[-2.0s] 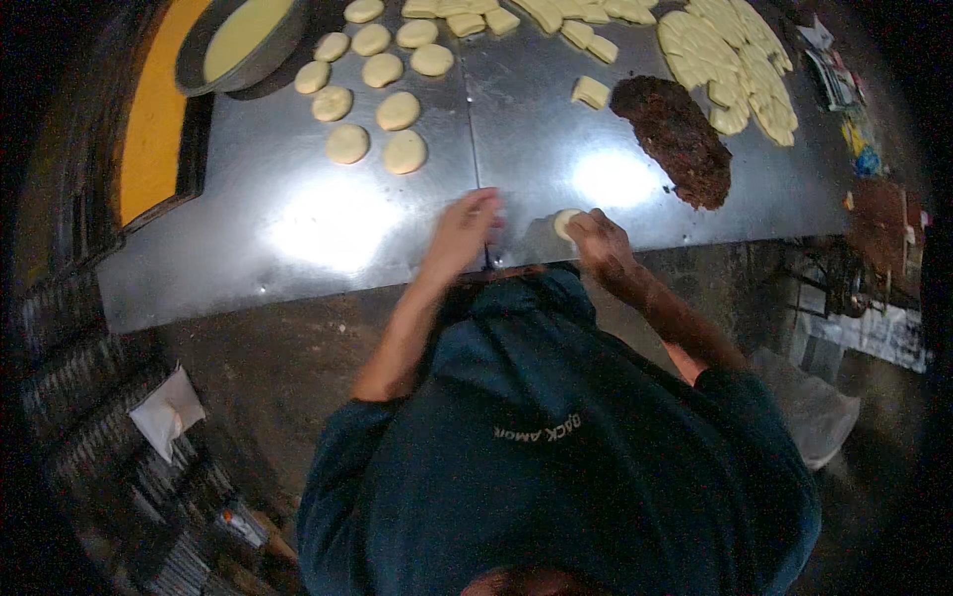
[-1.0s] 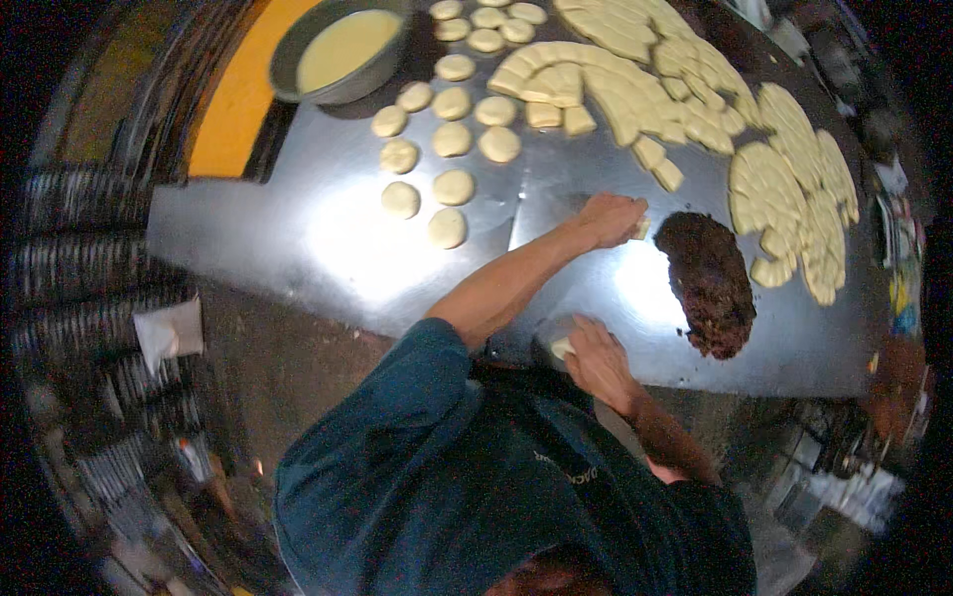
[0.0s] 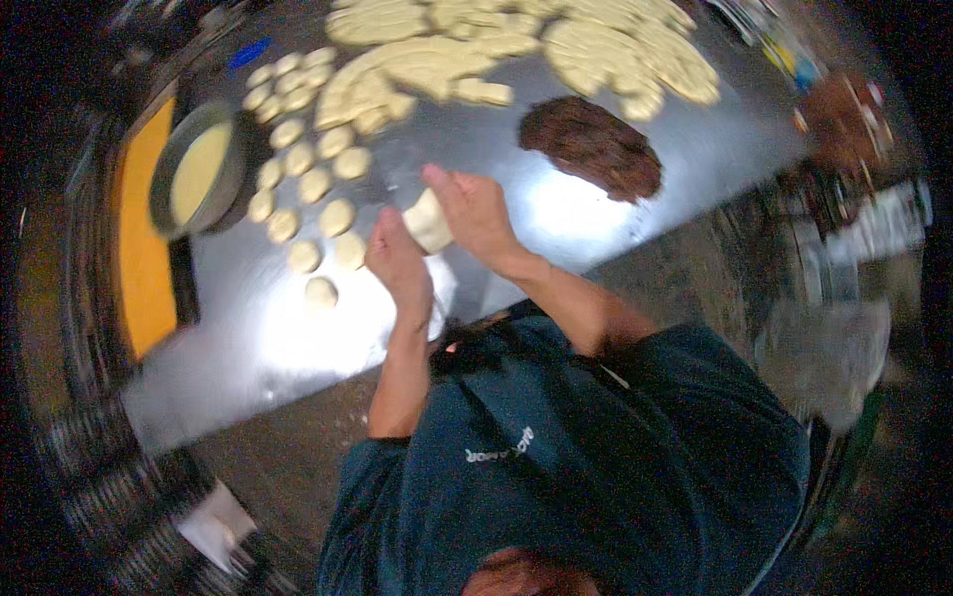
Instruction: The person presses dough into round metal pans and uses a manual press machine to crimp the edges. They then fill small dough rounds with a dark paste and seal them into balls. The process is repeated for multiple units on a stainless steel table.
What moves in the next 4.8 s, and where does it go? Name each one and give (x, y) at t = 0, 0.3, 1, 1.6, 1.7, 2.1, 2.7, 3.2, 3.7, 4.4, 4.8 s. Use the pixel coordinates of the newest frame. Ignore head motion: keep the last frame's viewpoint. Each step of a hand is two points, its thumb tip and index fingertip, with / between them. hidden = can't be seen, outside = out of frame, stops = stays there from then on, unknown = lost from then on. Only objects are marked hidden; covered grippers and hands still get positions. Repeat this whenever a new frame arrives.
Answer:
pale dough piece: (427, 222) (499, 226) (505, 205) (435, 206) (431, 208) (457, 178) (417, 181) (483, 254) (475, 247) (465, 240) (372, 190)
pale dough piece: (372, 119) (372, 119) (372, 119) (372, 119) (372, 119) (372, 119) (372, 119) (372, 119) (372, 119) (367, 207) (371, 283)
left hand: (392, 212)/(409, 209) (493, 231)/(493, 226) (494, 203)/(499, 205) (424, 196)/(439, 189) (423, 203)/(434, 192) (455, 203)/(448, 171) (369, 160)/(420, 162) (462, 242)/(469, 236) (342, 238)/(348, 233) (380, 216)/(358, 207) (377, 279)/(377, 276)
right hand: (429, 188)/(436, 205) (568, 234)/(577, 219) (594, 205)/(597, 201) (463, 181)/(461, 154) (447, 181)/(442, 172) (475, 193)/(466, 179) (440, 188)/(426, 165) (495, 269)/(483, 253) (483, 247)/(475, 213) (477, 238)/(471, 217) (381, 236)/(379, 228)

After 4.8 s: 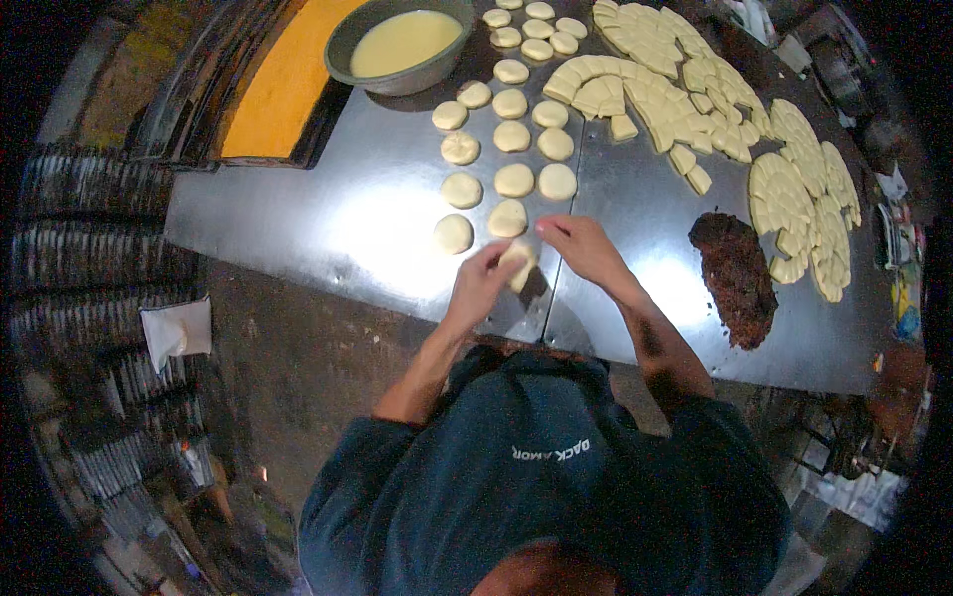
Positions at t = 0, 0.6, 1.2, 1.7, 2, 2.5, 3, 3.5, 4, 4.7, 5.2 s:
pale dough piece: (517, 264) (650, 266) (713, 307) (695, 257) (633, 235) (642, 235) (698, 231) (702, 225) (619, 222) (607, 327) hidden
left hand: (517, 260)/(515, 256) (627, 252)/(630, 252) (694, 306)/(709, 299) (691, 247)/(693, 256) (635, 224)/(642, 223) (627, 249)/(635, 211) (693, 197)/(702, 224) (691, 183)/(700, 216) (603, 181)/(629, 212) (495, 279)/(504, 277) (526, 198)/(528, 196)
right hand: (544, 227)/(545, 218) (620, 293)/(632, 280) (719, 342)/(725, 335) (694, 275)/(708, 258) (659, 243)/(673, 219) (643, 259)/(643, 245) (716, 246)/(724, 225) (708, 230)/(711, 219) (634, 222)/(638, 203) (611, 336)/(612, 327) (567, 302)/(573, 262)

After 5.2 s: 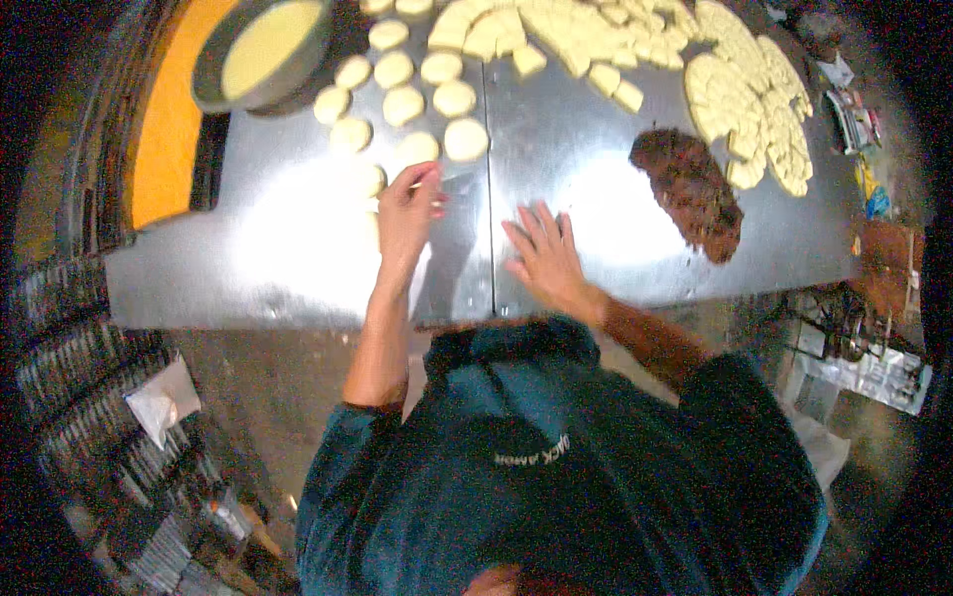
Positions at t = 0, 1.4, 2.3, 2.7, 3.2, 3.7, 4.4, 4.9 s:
pale dough piece: (529, 61) (415, 252) (504, 205) (599, 227) (548, 201) (595, 179) (549, 177) (537, 151)
left hand: (434, 172)/(438, 167) (405, 248)/(406, 234) (486, 198)/(502, 184) (589, 204)/(584, 209) (556, 203)/(552, 193) (601, 163)/(606, 168) (554, 216)/(546, 166) (533, 108)/(562, 142)
right hand: (512, 267)/(508, 223) (459, 215)/(455, 196) (521, 216)/(523, 191) (637, 197)/(606, 211) (676, 194)/(684, 184) (675, 190)/(667, 171) (567, 226)/(559, 213) (566, 187)/(566, 163)

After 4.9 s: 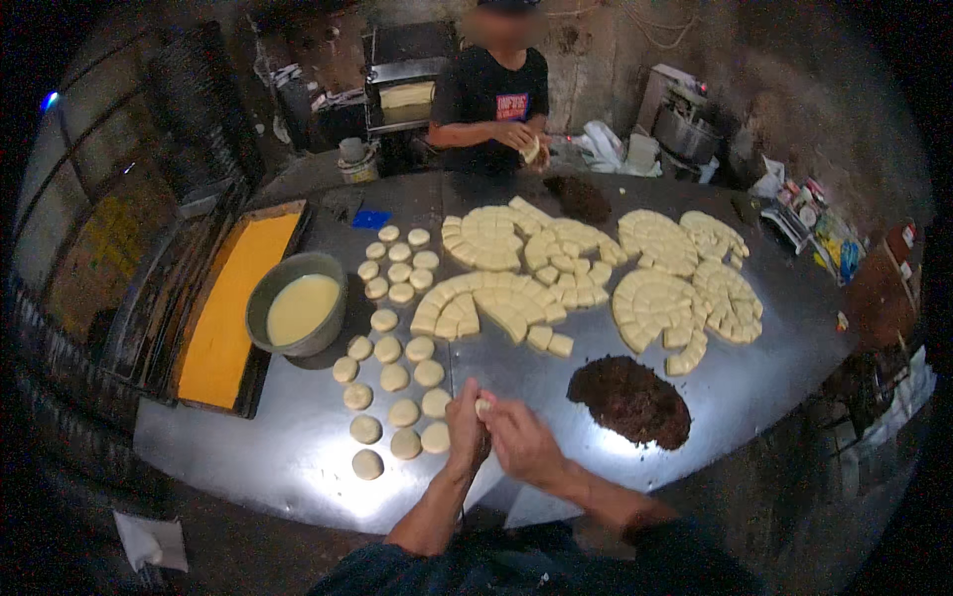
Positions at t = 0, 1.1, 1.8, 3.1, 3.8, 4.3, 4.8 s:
pale dough piece: (482, 407) (453, 356) stops
pale dough piece: (465, 316) (465, 316) (478, 325) (531, 447) (569, 407) (503, 421) (470, 427)
left hand: (467, 379)/(491, 398) (375, 470)/(383, 465) (474, 330)/(469, 323) (531, 447)/(536, 447) (559, 400)/(568, 401) (502, 417)/(512, 410) (467, 429)/(472, 410)
right hand: (491, 429)/(486, 413) (518, 470)/(518, 446) (529, 515)/(531, 495) (535, 479)/(535, 457) (589, 407)/(587, 387) (525, 418)/(519, 408) (485, 436)/(483, 427)

